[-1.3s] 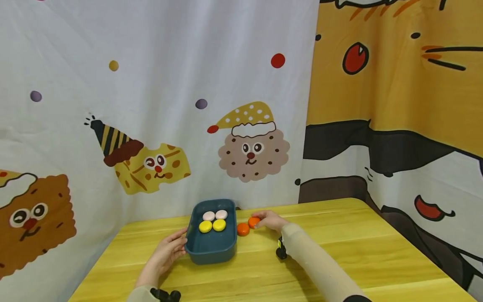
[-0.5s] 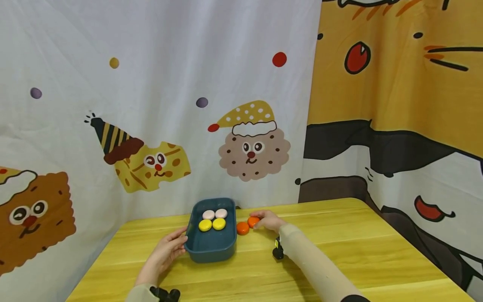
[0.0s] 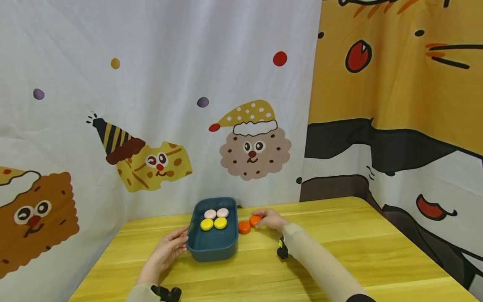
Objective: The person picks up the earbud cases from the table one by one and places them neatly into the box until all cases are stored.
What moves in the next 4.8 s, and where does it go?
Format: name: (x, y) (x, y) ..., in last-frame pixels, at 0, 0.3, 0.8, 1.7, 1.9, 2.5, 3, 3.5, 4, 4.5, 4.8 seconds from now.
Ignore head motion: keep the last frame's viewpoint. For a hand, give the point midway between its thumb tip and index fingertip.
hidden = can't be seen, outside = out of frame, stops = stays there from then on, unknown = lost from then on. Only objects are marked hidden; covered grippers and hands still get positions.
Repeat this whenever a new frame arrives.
round orange earbud case: (256, 221) (258, 220) (263, 217) (266, 218) (267, 216) (266, 214) (265, 210) (263, 207) (260, 204) (257, 203) (256, 203)
right hand: (255, 222) (257, 220) (263, 218) (266, 219) (267, 217) (267, 215) (266, 212) (263, 208) (260, 205) (256, 204) (255, 204)

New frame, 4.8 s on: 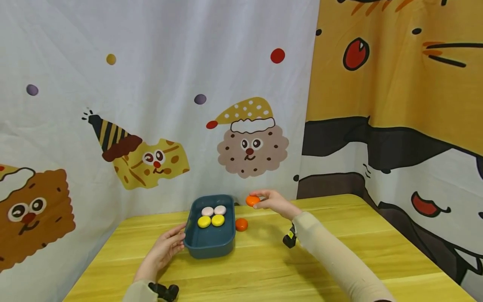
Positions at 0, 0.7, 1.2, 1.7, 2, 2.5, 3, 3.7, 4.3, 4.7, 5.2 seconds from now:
round orange earbud case: (253, 200) (245, 203) (241, 203) (237, 203) (235, 203) (232, 204) (229, 205) (225, 208) (222, 211) stops
right hand: (253, 201) (245, 203) (240, 203) (236, 204) (234, 204) (231, 205) (228, 205) (222, 208) (220, 212) stops

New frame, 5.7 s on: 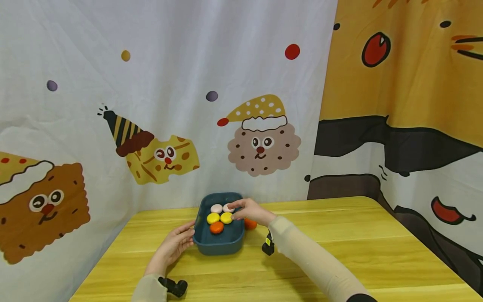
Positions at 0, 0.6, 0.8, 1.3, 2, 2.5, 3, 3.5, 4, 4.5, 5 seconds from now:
right hand: (230, 213) (230, 213) (231, 211) (242, 209) (251, 218) (250, 220) (249, 222) (249, 224) (248, 225) (248, 225) (252, 223)

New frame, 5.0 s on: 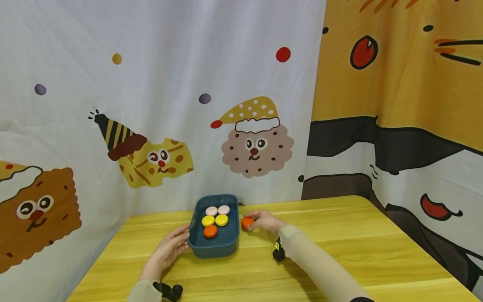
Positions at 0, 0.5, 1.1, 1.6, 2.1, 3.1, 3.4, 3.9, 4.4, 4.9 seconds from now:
round orange earbud case: (248, 223) (253, 221) (254, 218) (258, 215) (258, 213) (258, 207) (259, 204) (259, 201) (259, 199) (259, 197)
right hand: (246, 224) (251, 222) (253, 219) (257, 217) (258, 214) (258, 208) (259, 205) (259, 203) (258, 199) (258, 198)

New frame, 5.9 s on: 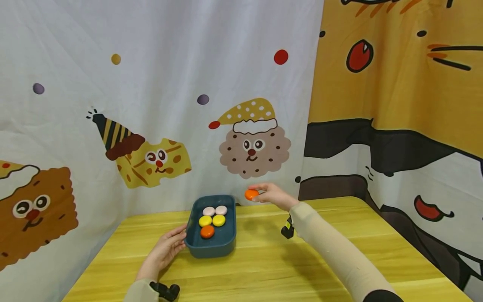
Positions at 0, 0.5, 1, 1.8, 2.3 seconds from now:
round orange earbud case: (251, 195) (247, 197) (240, 202) (231, 213) (230, 215)
right hand: (251, 194) (245, 197) (238, 203) (228, 213) (227, 215)

